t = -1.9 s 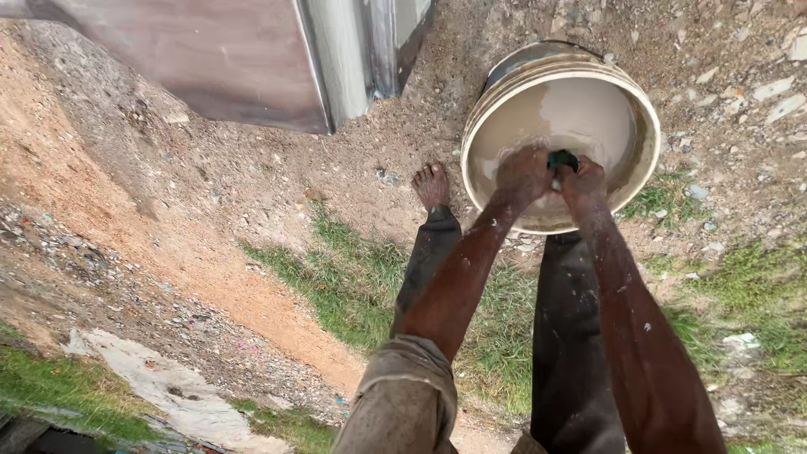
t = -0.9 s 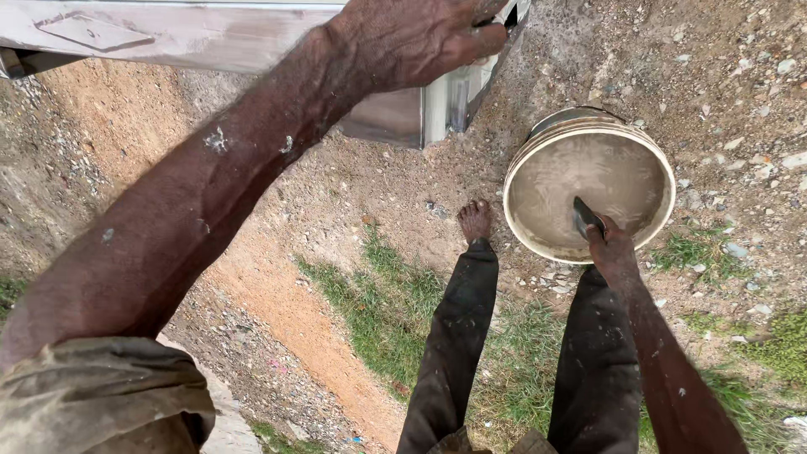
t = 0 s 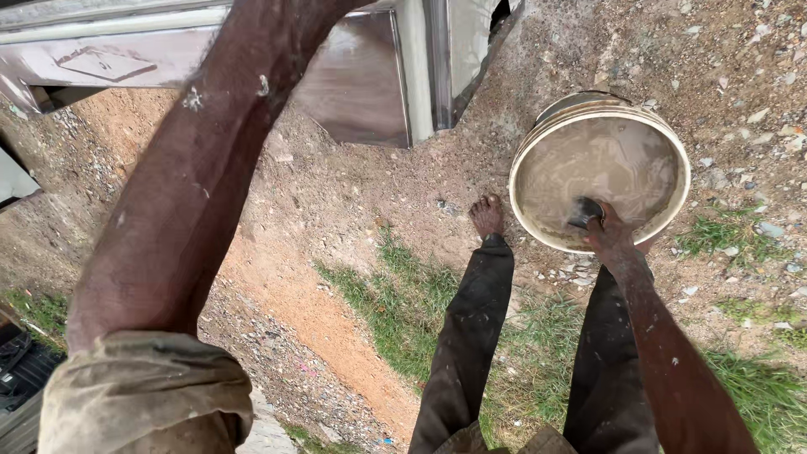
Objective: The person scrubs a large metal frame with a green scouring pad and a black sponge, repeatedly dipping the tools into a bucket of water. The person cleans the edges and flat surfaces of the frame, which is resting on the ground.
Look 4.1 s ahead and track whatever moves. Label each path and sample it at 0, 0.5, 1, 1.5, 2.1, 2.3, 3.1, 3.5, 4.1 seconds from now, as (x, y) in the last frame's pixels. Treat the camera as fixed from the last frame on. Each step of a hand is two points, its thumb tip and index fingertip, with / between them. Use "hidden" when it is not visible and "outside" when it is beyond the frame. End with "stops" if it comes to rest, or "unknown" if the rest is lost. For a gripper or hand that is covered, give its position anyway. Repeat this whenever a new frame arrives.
green scouring pad: (398, 111) (408, 152) (367, 135) (359, 75) (356, 92) (353, 80) (361, 96) (363, 101) (367, 104)
flat black sanding sponge: (588, 212) (592, 205) (561, 207) (426, 122) outside (404, 37) outside outside outside
right hand: (589, 220)/(594, 203) (594, 216)/(603, 203) (555, 236)/(569, 194) (408, 171)/(440, 104) outside (376, 40)/outside (391, 13)/outside (390, 22)/outside outside

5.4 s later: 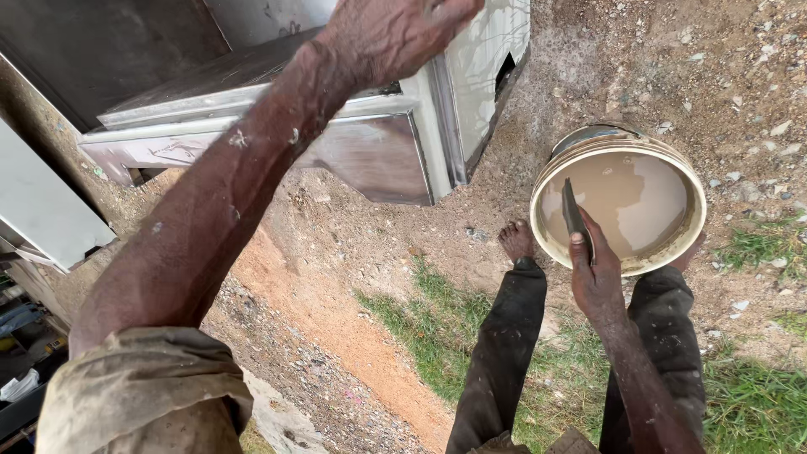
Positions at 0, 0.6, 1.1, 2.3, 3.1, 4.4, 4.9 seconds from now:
green scouring pad: hidden (429, 168) (406, 224) (388, 121) (381, 116) stops
flat black sanding sponge: (575, 217) (615, 206) (594, 207) (445, 132) (435, 126) (438, 149) (437, 135)
right hand: (573, 237)/(577, 211) (619, 220)/(623, 209) (592, 219)/(600, 196) (410, 168)/(431, 108) (402, 172)/(416, 121) (409, 185)/(422, 144) (409, 179)/(422, 137)

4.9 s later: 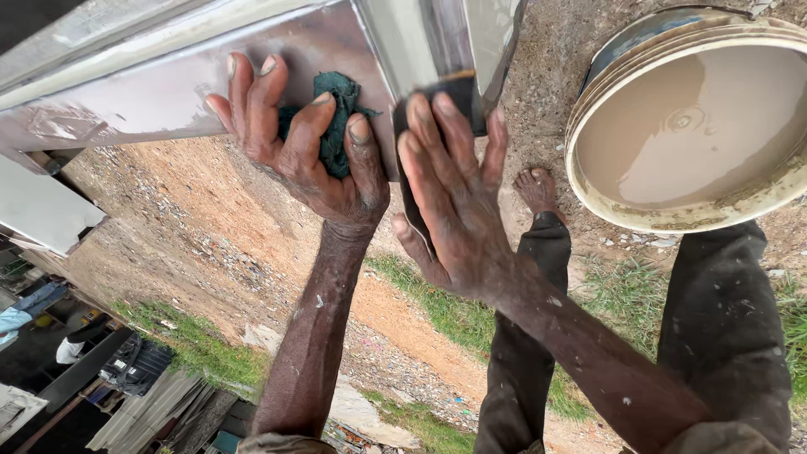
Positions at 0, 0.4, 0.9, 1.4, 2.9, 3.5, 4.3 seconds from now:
green scouring pad: (334, 116) (330, 121) (308, 94) (319, 126) hidden (357, 162) (323, 115)
flat black sanding sponge: (429, 120) (431, 164) (358, 123) (378, 116) (672, 181) (651, 199) (421, 125)
left hand: (358, 126)/(331, 106) (350, 121)/(320, 101) (340, 127)/(311, 102) (340, 127)/(314, 107) unknown
right hand: (397, 191)/(408, 130) (376, 198)/(387, 119) (368, 180)/(373, 99) (358, 180)/(364, 99) (675, 192)/(676, 163) (654, 215)/(654, 172) (398, 187)/(437, 88)

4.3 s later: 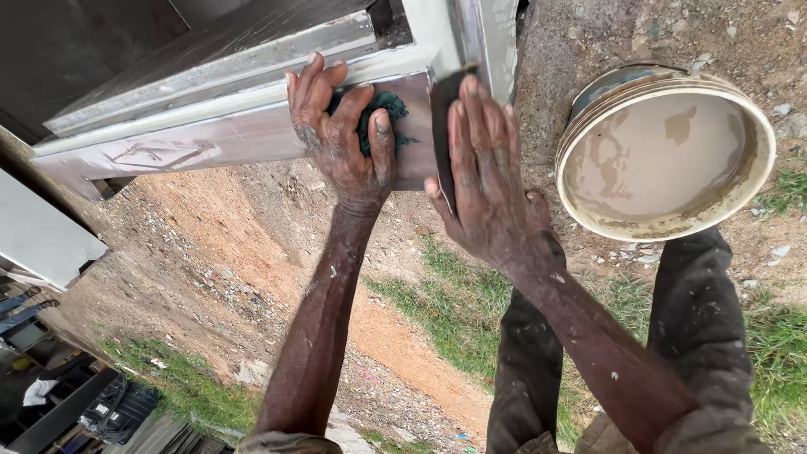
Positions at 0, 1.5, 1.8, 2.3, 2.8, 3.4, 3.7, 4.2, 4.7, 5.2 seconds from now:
green scouring pad: (378, 113) (377, 121) (371, 120) (364, 107) (353, 136) (343, 131) (347, 129) (346, 127) (339, 124) (336, 122)
flat black sanding sponge: (445, 126) (448, 177) (444, 196) (418, 104) (464, 94) (438, 71) (447, 81) (429, 79) (379, 94) (412, 88)
left hand: (381, 106)/(370, 84) (382, 110)/(367, 87) (379, 107)/(360, 86) (376, 114)/(355, 93) (370, 127)/(339, 111) (356, 127)/(312, 108) (352, 133)/(311, 110) stops
right hand: (425, 173)/(458, 100) (438, 197)/(460, 138) (417, 203)/(439, 135) (410, 187)/(434, 120) (497, 163)/(470, 110) (485, 73)/(416, 51) (469, 76)/(407, 52) (455, 95)/(399, 62) (417, 118)/(354, 74) (439, 100)/(375, 59)

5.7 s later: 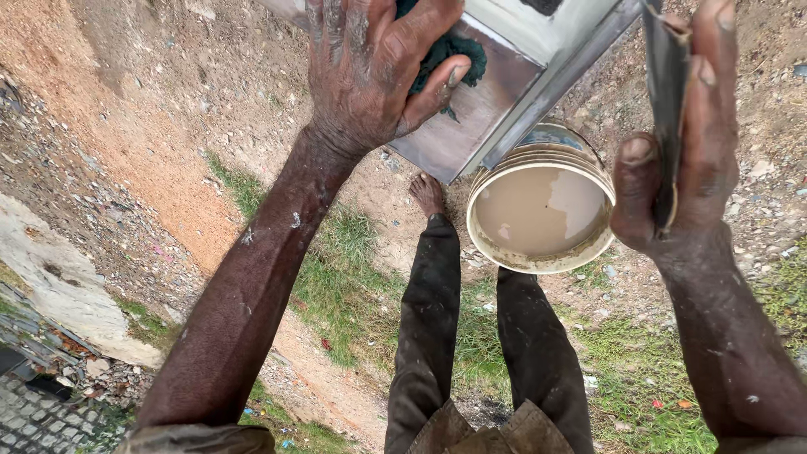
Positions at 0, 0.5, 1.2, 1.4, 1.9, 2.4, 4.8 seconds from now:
green scouring pad: (448, 54) (427, 58) (475, 101) (484, 100) (494, 96) (497, 112) hidden
flat black sanding sponge: (666, 113) (504, 79) (477, 225) (524, 161) (492, 194) (488, 229) (522, 247)
left hand: (444, 74)/(453, 6) (429, 83)/(433, 18) (490, 93)/(491, 54) (493, 100)/(499, 61) (500, 113)/(510, 73) (512, 117)/(522, 74) (538, 157)/(564, 148)
right hand: (615, 137)/(665, 87) (521, 144)/(537, 93) (447, 205)/(527, 165) (460, 208)/(543, 163) (443, 216)/(524, 179) (454, 212)/(535, 176) (519, 252)/(526, 240)

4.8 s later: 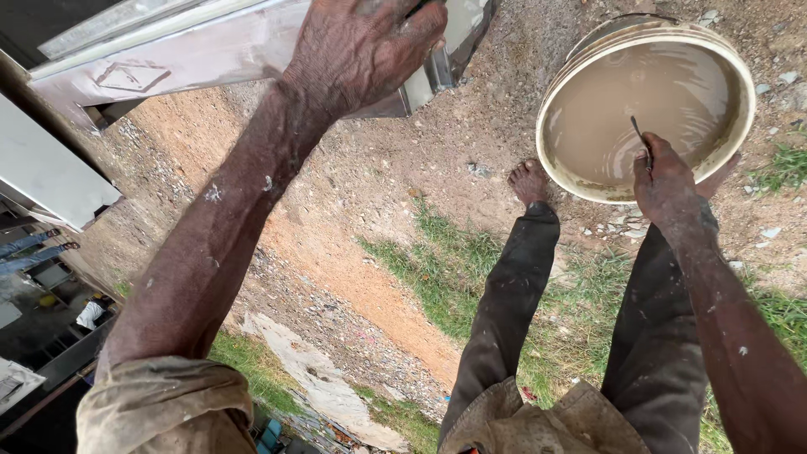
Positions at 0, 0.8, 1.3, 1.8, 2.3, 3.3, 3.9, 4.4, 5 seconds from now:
green scouring pad: hidden hidden (396, 132) (324, 24) (316, 38) (315, 45) (313, 67) (304, 76) (298, 44)
flat black sanding sponge: (643, 143) (623, 143) (614, 147) (425, 118) (370, 16) (385, 75) (448, 104) (446, 107) (415, 37)
left hand: (425, 43)/(432, 15) (437, 37)/(457, 16) (411, 140)/(392, 115) (348, 24)/(316, 6) (345, 41)/(311, 21) (338, 49)/(311, 34) (338, 65)/(309, 50) (326, 66)/(292, 47) (321, 45)/(287, 27)
right hand: (640, 150)/(646, 132) (635, 151)/(638, 128) (616, 163)/(620, 135) (410, 157)/(426, 98) (361, 117)/(382, 28) (384, 153)/(411, 93) (424, 153)/(421, 114) (435, 148)/(420, 119) (404, 85)/(371, 53)

